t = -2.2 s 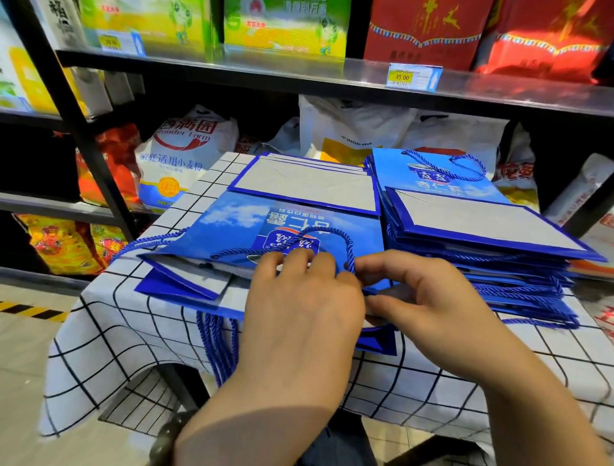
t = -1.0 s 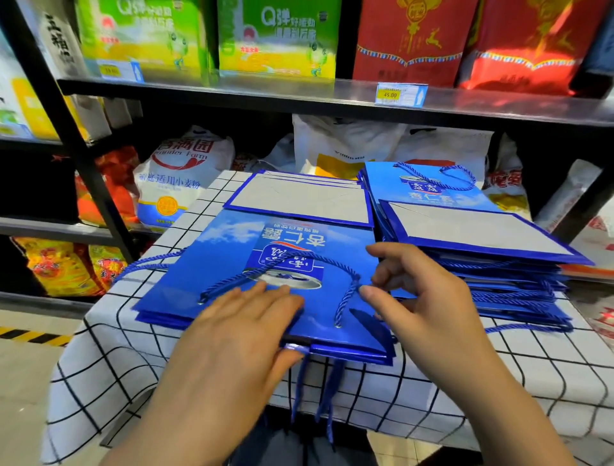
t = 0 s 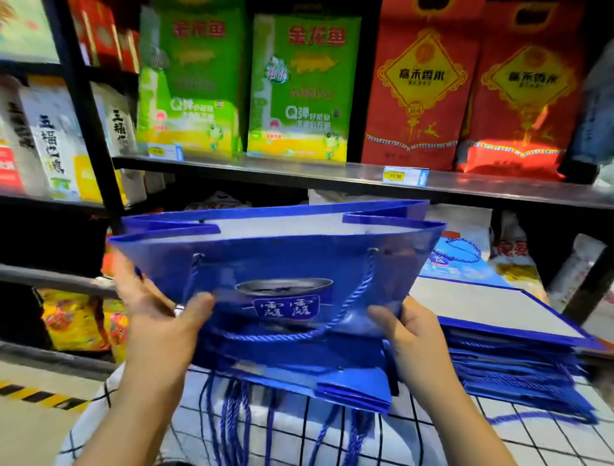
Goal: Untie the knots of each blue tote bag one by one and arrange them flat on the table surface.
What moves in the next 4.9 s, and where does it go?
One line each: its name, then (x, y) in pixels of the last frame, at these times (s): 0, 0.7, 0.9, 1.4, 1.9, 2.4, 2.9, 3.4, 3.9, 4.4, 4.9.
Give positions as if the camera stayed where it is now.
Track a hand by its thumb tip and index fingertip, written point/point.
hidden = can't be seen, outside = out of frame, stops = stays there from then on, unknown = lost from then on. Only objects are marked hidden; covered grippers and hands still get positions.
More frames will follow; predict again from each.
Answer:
blue paper tote bag with rope handles: (286, 307) (450, 191) (470, 263) (459, 283) (441, 286) stops
blue paper tote bag with rope handles: (297, 370) (297, 370) (297, 370) (297, 370) (297, 370) (297, 370) (297, 370) (297, 370) (302, 323) (287, 317) (284, 324)
left hand: (202, 285)/(167, 259) (380, 126)/(361, 91) (414, 228)/(411, 213) (412, 245)/(396, 241) (442, 303)/(421, 283) (411, 287)/(403, 273) (299, 353)/(299, 317) (208, 419)/(236, 392) (279, 316)/(287, 290) (317, 385)/(314, 340) (335, 382)/(342, 393)
right hand: (358, 305)/(366, 317) (503, 145)/(505, 132) (498, 241)/(521, 241) (467, 262)/(480, 240) (429, 297)/(434, 280) (419, 258)/(411, 238) (292, 441)/(280, 363) (278, 417)/(282, 377) (296, 432)/(293, 463) (332, 306)/(331, 324) (322, 383)/(322, 377)

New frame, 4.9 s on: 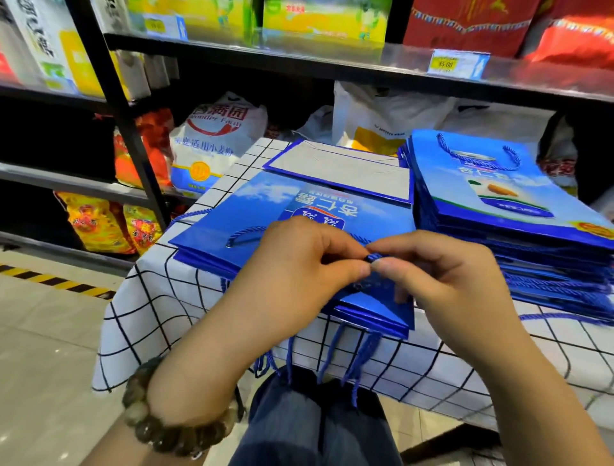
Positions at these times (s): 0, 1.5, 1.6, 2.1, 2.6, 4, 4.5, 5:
blue paper tote bag with rope handles: (317, 211) (317, 208) (318, 208) (314, 208) (316, 209) (314, 203) (307, 42) (330, 196)
left hand: (374, 266)/(381, 275) (323, 232)/(313, 232) (342, 252)/(327, 264) (349, 282)/(326, 285) (328, 296)/(328, 292) (359, 245)/(336, 258) unknown
right hand: (361, 265)/(365, 255) (372, 267)/(360, 290) (373, 263)/(359, 289) (372, 260)/(356, 265) (377, 281)/(360, 279) (427, 231)/(437, 247) (201, 209)/(255, 66) (352, 263)/(331, 219)

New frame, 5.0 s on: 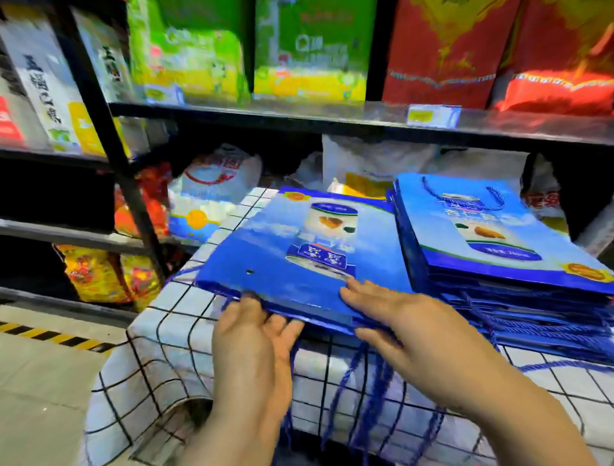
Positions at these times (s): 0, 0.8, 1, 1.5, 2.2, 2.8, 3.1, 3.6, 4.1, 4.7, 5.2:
blue paper tote bag with rope handles: (321, 245) (331, 246) (330, 248) (337, 241) (330, 243) (325, 247) (324, 249) (321, 249) (323, 246) (327, 247) (329, 251)
left hand: (253, 288)/(267, 281) (392, 354)/(411, 361) (427, 379)/(435, 370) (332, 306)/(313, 331) (302, 210)/(307, 224) (269, 313)/(266, 283) (268, 298)/(261, 280) (266, 296)/(264, 286) (261, 259)/(255, 272) (270, 278)/(268, 281) (282, 278)/(268, 276)
right hand: (343, 324)/(320, 278) (413, 352)/(427, 339) (405, 322)/(414, 289) (462, 249)/(473, 228) (285, 247)/(288, 243) (283, 272)/(289, 283) (280, 271)/(285, 279) (283, 270)/(290, 279) (296, 293)/(273, 296) (278, 275)/(287, 291) (293, 317)/(291, 310)

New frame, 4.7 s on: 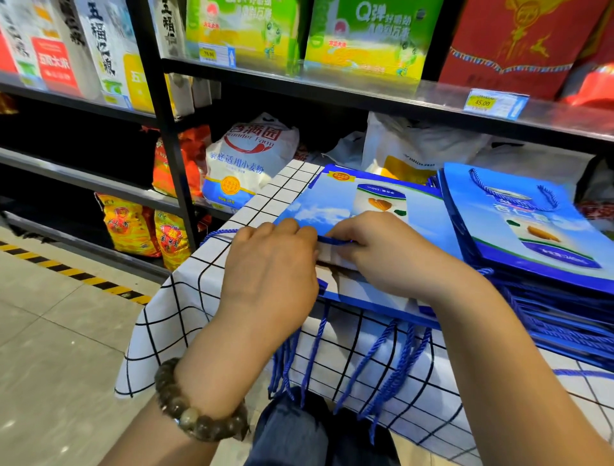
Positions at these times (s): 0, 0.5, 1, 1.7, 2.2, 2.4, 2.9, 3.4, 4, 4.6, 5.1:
blue paper tote bag with rope handles: (376, 221) (378, 225) (381, 224) (372, 213) (378, 158) (463, 42) (533, 213) (538, 226) (524, 237) (530, 222) (530, 222)
left hand: (314, 244)/(313, 247) (327, 245)/(314, 241) (320, 236)/(320, 231) (324, 235)/(327, 220) (299, 127)/(302, 122) outside (496, 172)/(481, 159) (500, 167)/(466, 164) (502, 247)/(478, 234) (412, 228)/(404, 214) (339, 326)/(357, 297)
right hand: (323, 242)/(329, 259) (332, 284)/(331, 277) (333, 305)/(333, 296) (423, 271)/(450, 240) (430, 176)/(454, 152) (553, 32)/outside (576, 186)/(609, 190) (549, 196)/(570, 179) (494, 243)/(498, 227) (463, 213)/(457, 189) (367, 311)/(357, 304)

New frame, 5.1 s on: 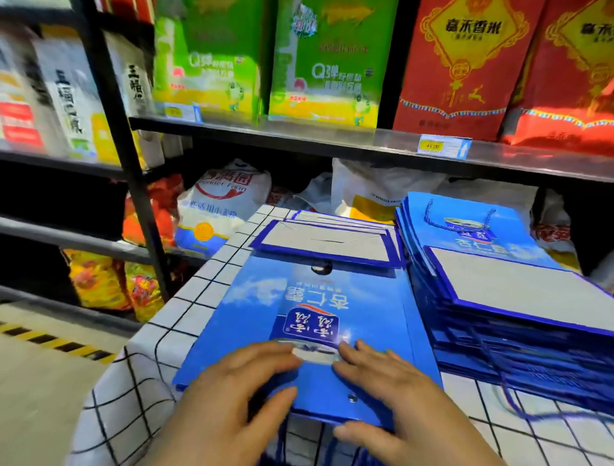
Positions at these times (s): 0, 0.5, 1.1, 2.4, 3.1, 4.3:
blue paper tote bag with rope handles: (317, 298) (317, 298) (307, 305) (302, 307) (306, 297) (309, 292)
left hand: (300, 399)/(319, 362) (230, 417)/(256, 369) (337, 348)/(330, 294) (304, 421)/(310, 355) (299, 347)/(285, 351) (300, 386)/(288, 391)
right hand: (330, 377)/(325, 363) (320, 424)/(307, 363) (334, 391)/(325, 416) (342, 382)/(330, 372) (330, 377)/(304, 347) (331, 365)/(314, 355)

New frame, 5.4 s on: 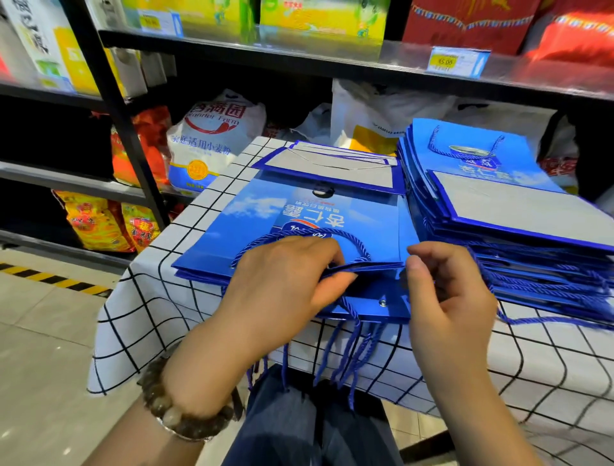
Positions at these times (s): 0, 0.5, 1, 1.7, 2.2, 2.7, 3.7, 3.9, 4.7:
blue paper tote bag with rope handles: (309, 211) (316, 68) (329, 188) (339, 214) (343, 207) (347, 207) (340, 211) (337, 212) (331, 211)
left hand: (354, 271)/(335, 272) (306, 64)/(301, 63) (255, 219)/(238, 185) (264, 303)/(286, 321) (439, 360)/(419, 332) (334, 293)/(316, 286) (306, 211)/(302, 187) (300, 296)/(292, 254) (285, 253)/(265, 273)
right hand: (411, 256)/(404, 250) (258, 270)/(310, 158) (339, 290)/(326, 226) (392, 321)/(408, 301) (415, 254)/(425, 228) (449, 247)/(457, 237) (307, 242)/(308, 248) (301, 242)/(308, 243) (307, 255)/(264, 208)

